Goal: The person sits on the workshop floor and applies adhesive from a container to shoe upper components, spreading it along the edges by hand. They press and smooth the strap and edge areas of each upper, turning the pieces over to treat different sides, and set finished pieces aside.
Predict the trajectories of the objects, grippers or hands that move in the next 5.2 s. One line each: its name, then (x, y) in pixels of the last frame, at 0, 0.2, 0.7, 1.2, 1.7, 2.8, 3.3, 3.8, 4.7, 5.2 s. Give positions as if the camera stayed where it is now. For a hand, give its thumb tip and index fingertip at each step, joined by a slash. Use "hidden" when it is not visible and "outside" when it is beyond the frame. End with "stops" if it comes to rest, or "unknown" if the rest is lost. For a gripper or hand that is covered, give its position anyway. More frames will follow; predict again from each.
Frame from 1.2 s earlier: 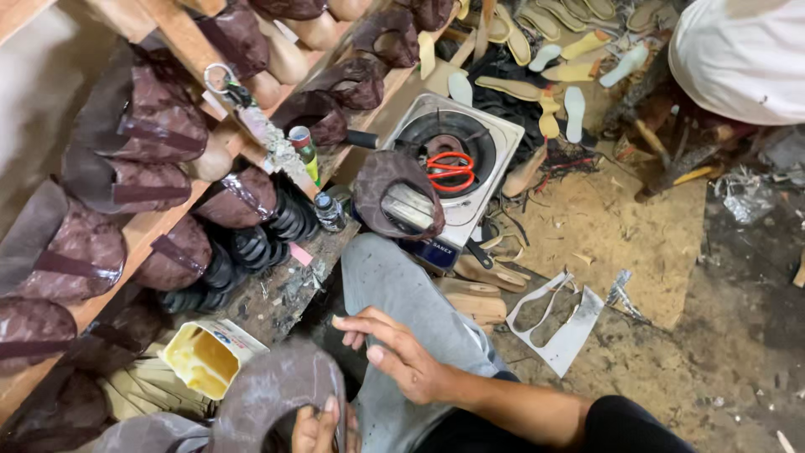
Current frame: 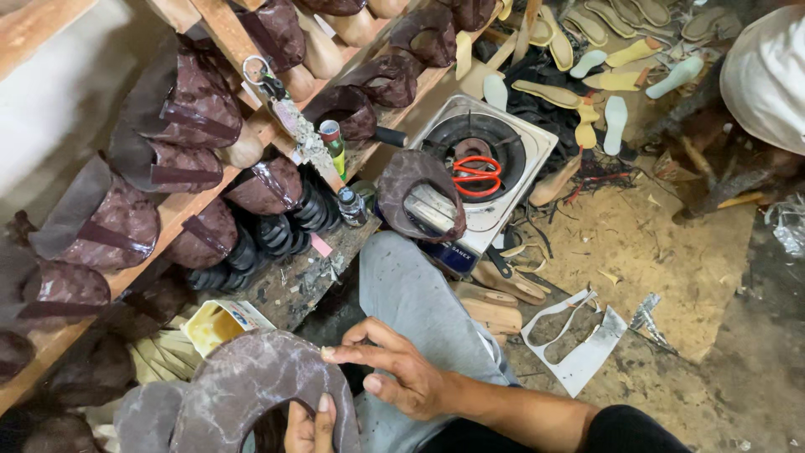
brown leather shoe upper with heel strap: (262, 380) (263, 384) outside outside outside outside outside outside (455, 183) (501, 150)
left hand: (326, 393)/(309, 361) (325, 396)/(308, 366) (296, 445)/(282, 424) outside/(272, 442) (285, 428)/(289, 421) (237, 444)/outside (287, 442)/(282, 413) (304, 441)/(300, 413) (338, 397)/(317, 367) (296, 430)/(277, 407)
right hand: (375, 384)/(333, 353) (367, 389)/(326, 359) (266, 355)/(241, 310) (236, 363)/(260, 333) (329, 390)/(292, 394) outside (332, 421)/(290, 410) (297, 359)/(266, 330) (490, 243)/(571, 196) (513, 192)/(593, 156)

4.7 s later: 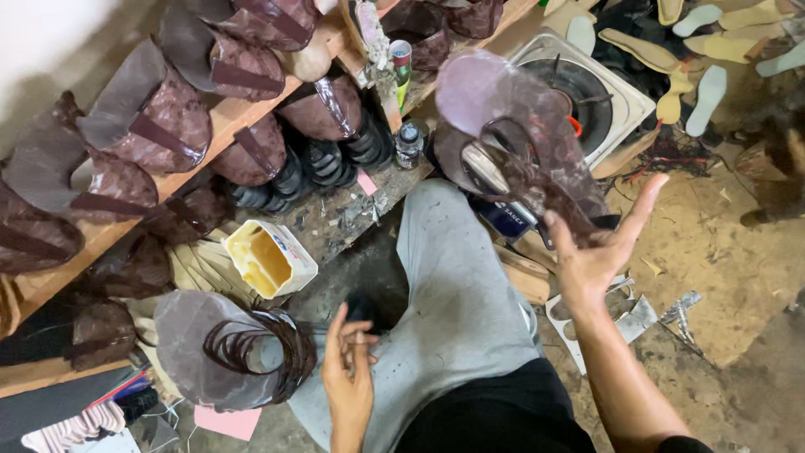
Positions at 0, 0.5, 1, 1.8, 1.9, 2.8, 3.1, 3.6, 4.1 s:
brown leather shoe upper with heel strap: (528, 138) (588, 107) (606, 109) (281, 318) (267, 328) (449, 237) (375, 284) (367, 308) (359, 313)
brown leather shoe upper: (468, 161) (468, 161) (468, 161) (468, 161) (468, 161) (468, 161) (468, 161) (479, 140) (528, 126)
left hand: (363, 335)/(345, 304) (318, 358)/(302, 333) (367, 332)/(363, 306) (280, 362)/(285, 310) (259, 370)/(257, 325) (407, 288)/(438, 247) (351, 322)/(385, 284) (349, 341)/(375, 300) (343, 350)/(365, 307)
right hand: (551, 211)/(667, 175) (588, 159)/(704, 132) (605, 166)/(715, 138) (406, 386)/(425, 280) (409, 363)/(424, 274) (474, 278)/(508, 214) (489, 248)/(540, 196) (480, 196)/(577, 131) (536, 165)/(644, 125)

